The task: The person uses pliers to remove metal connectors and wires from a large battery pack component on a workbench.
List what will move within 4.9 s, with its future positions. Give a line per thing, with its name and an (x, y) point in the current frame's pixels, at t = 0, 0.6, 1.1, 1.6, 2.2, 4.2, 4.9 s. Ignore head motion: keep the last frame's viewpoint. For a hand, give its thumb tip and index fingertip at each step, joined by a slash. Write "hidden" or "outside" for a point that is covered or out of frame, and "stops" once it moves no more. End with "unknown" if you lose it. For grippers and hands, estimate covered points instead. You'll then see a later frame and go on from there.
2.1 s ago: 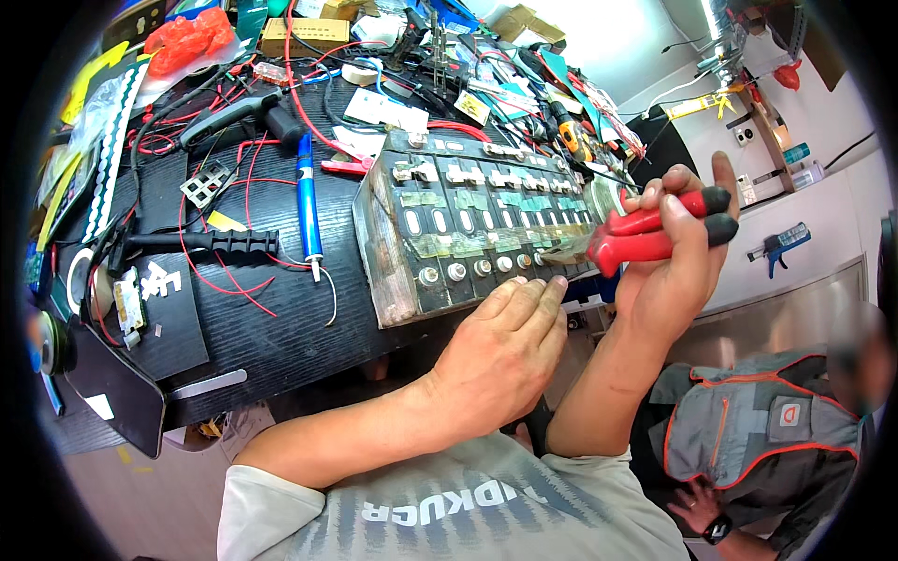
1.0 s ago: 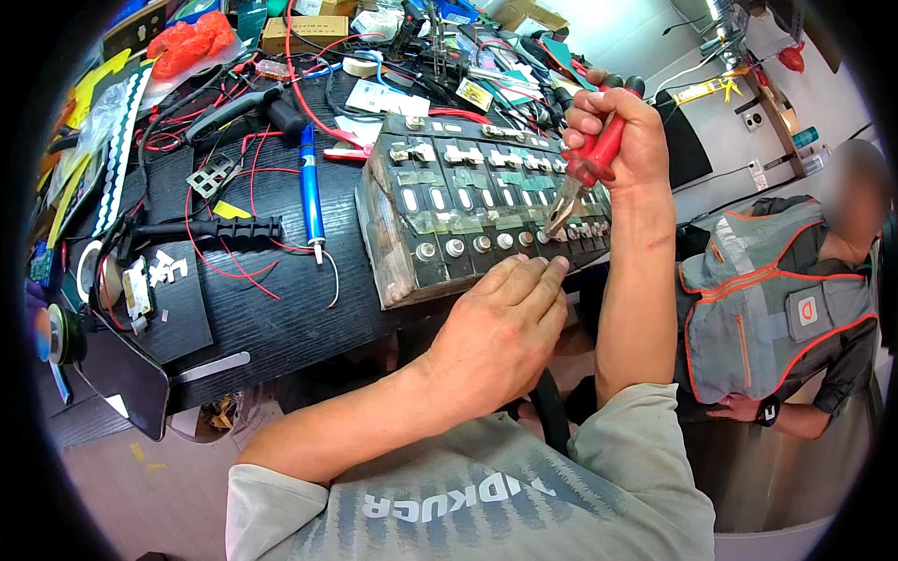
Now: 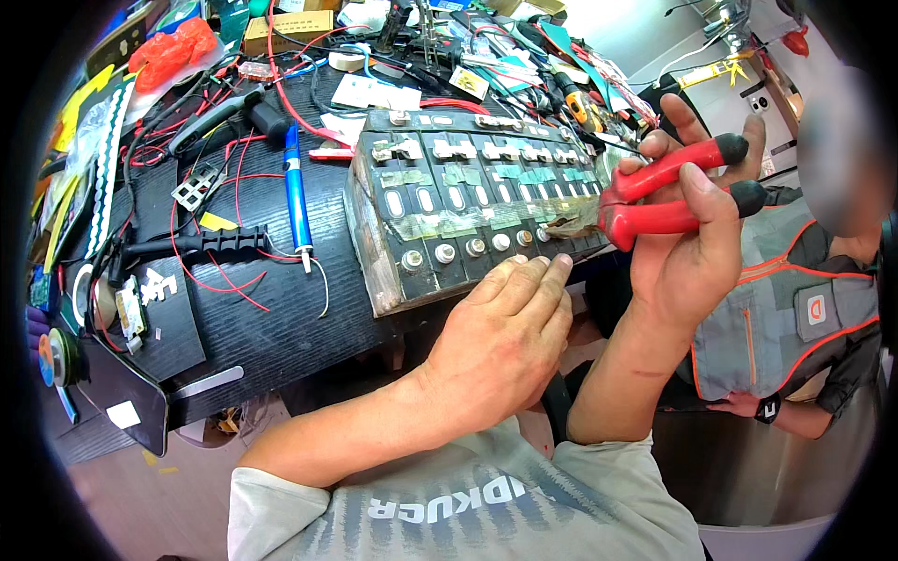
red-handled pliers: (634, 208) (633, 210) (628, 207) (619, 173) (629, 187) (631, 204) (642, 207)
right hand: (692, 167)/(736, 109) (692, 185)/(740, 112) (674, 141)/(702, 93) (652, 99)/(651, 82) (676, 127)/(668, 116) (671, 125)/(698, 100) (695, 161)/(706, 135)

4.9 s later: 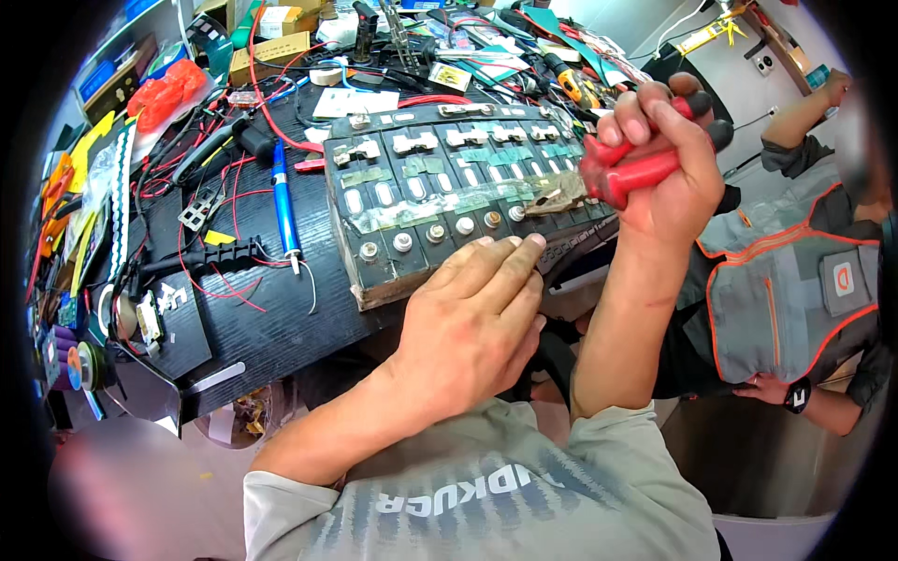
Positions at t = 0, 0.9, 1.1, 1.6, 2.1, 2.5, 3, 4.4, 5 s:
red-handled pliers: (617, 171) (643, 170) (641, 168) (652, 162) (659, 182) (647, 199) (649, 171) (642, 212) (643, 202)
right hand: (668, 110)/(677, 80) (702, 116)/(698, 87) (696, 110)/(689, 81) (700, 104)/(676, 53) (737, 165)/(732, 100) (707, 210)/(731, 128) (666, 171)/(702, 70) (695, 226)/(750, 158) (687, 183)/(732, 118)

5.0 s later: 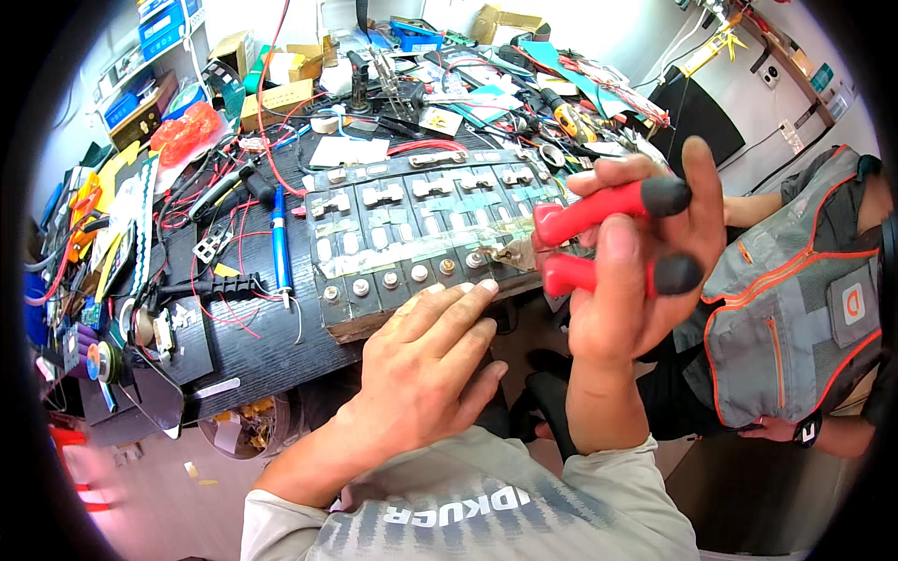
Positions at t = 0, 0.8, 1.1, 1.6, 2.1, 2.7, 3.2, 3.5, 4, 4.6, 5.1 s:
red-handled pliers: (572, 245) (515, 169) (541, 176) (582, 226) (565, 200) (518, 178) (410, 215) (505, 180) (559, 177) (550, 172) (558, 179)
right hand: (618, 220)/(683, 134) (475, 70)/(481, 96) (546, 66)/(522, 65) (671, 199)/(660, 113) (653, 143)/(605, 68) (501, 59)/(466, 69) (282, 237)/(347, 231) (456, 63)/(429, 108) (636, 73)/(553, 58) (601, 62)/(529, 65) (588, 73)/(520, 94)

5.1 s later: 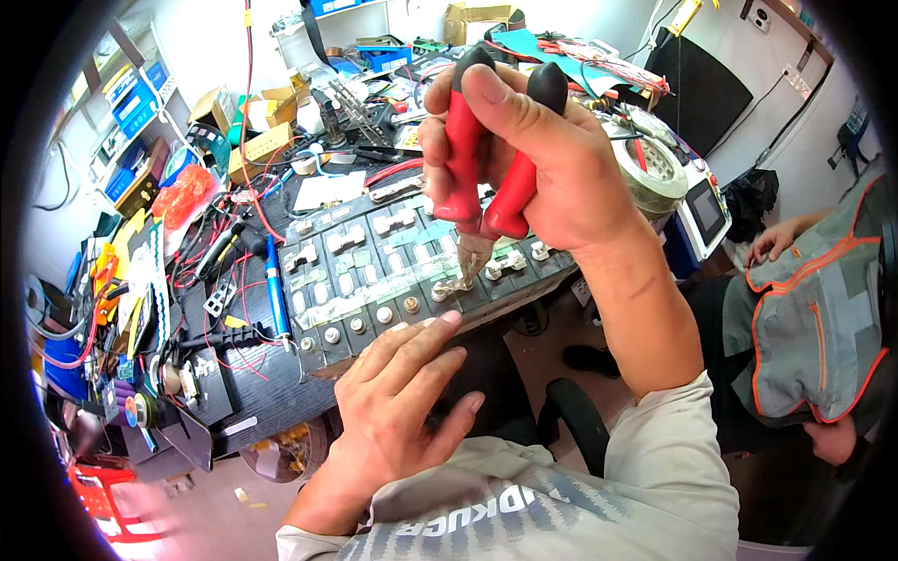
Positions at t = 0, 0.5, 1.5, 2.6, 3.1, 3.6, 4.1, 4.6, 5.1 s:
red-handled pliers: (483, 203) (383, 289) (480, 213) (533, 232) (479, 231) (466, 237) (442, 236) (474, 245) (556, 265)
right hand: (479, 69)/(426, 116) (332, 404)/(346, 324) (476, 87)/(402, 113) (622, 128)/(563, 123) (537, 142)/(453, 65) (528, 175)/(450, 69) (496, 217)/(427, 136) (444, 204)/(446, 152) (699, 244)/(647, 188)

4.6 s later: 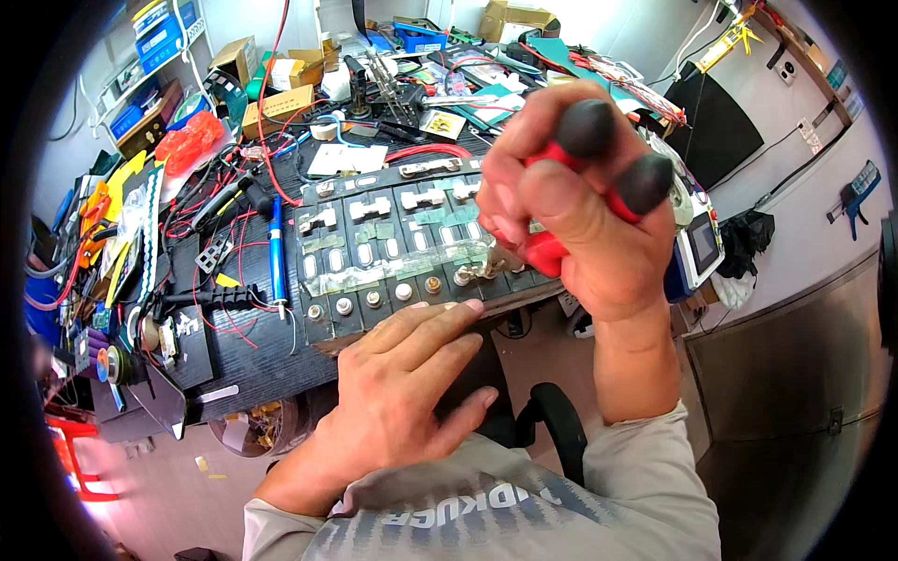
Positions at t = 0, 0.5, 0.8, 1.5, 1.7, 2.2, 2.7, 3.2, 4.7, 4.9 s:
red-handled pliers: (550, 231) (593, 267) (597, 259) (586, 227) (613, 238) (653, 243) (592, 173) (538, 174) (512, 172) (515, 176)
small metal connector strip: (473, 272) (473, 273) (483, 267) (486, 266) stops
left hand: (480, 392)/(474, 345) (479, 391)/(474, 342) (484, 391)/(478, 341) (477, 359)/(476, 326) (459, 266)/(456, 243) (457, 257)/(451, 249) (474, 298)/(482, 275) (478, 319)/(486, 276) stops
right hand: (540, 185)/(531, 138) (722, 268)/(685, 212) (725, 247)/(689, 209) (712, 169)/(646, 124) (758, 202)/(687, 129) (780, 213)/(715, 141) (686, 64)/(612, 41) (606, 32)/(526, 40) (548, 29)/(500, 21) (573, 38)/(516, 23)

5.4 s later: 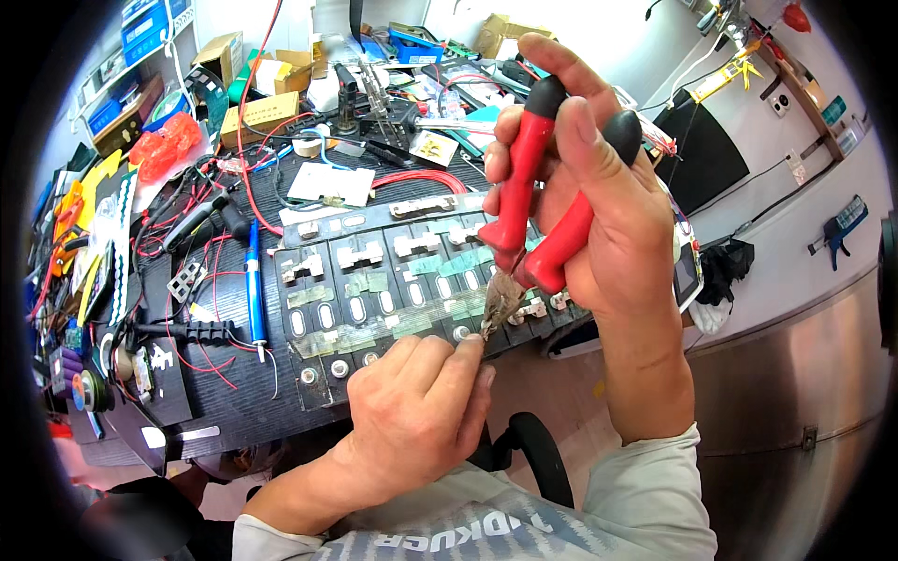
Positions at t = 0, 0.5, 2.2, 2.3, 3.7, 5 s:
red-handled pliers: (528, 245) (520, 246) (684, 377) (749, 394) (536, 444) (613, 348)
left hand: (474, 375)/(480, 345) (476, 374)/(486, 343) (480, 405)/(467, 403) (481, 405)/(465, 403) (333, 459)/(340, 441) (412, 478)/(415, 457)
right hand: (591, 98)/(524, 55) (562, 106)/(510, 59) (746, 453)/(752, 424) (761, 460)/(773, 435) (622, 467)/(626, 323) (695, 404)/(743, 279)

